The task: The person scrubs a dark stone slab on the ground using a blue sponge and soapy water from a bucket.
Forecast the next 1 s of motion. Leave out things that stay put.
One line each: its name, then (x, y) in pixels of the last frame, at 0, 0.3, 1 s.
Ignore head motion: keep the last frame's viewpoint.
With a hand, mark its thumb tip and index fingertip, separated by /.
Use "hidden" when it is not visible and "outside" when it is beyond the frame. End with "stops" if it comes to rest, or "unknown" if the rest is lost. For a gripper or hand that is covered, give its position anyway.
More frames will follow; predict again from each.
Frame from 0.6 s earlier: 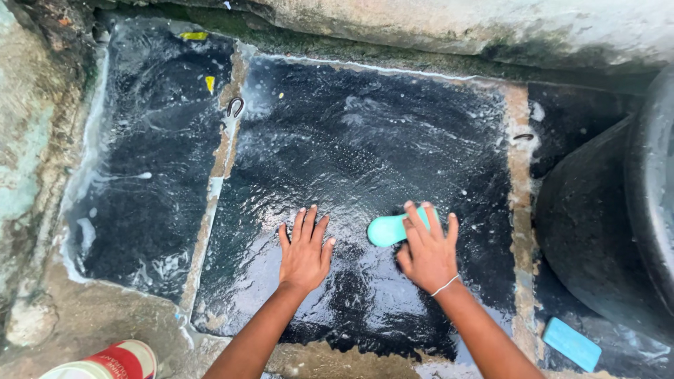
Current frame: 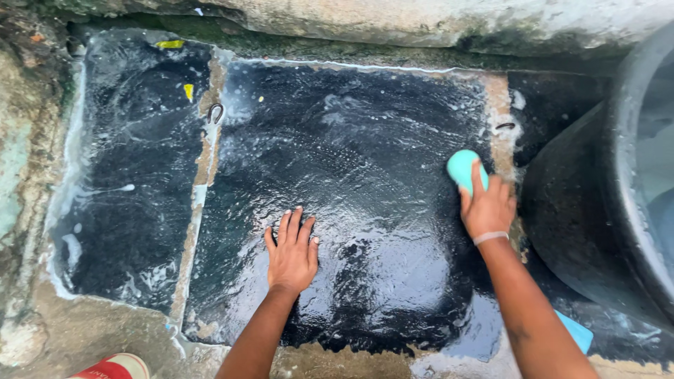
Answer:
turquoise scrub brush: (471, 176) (349, 287) (362, 222)
right hand: (460, 189)/(477, 160) (350, 298)/(372, 281) (360, 247)/(379, 233)

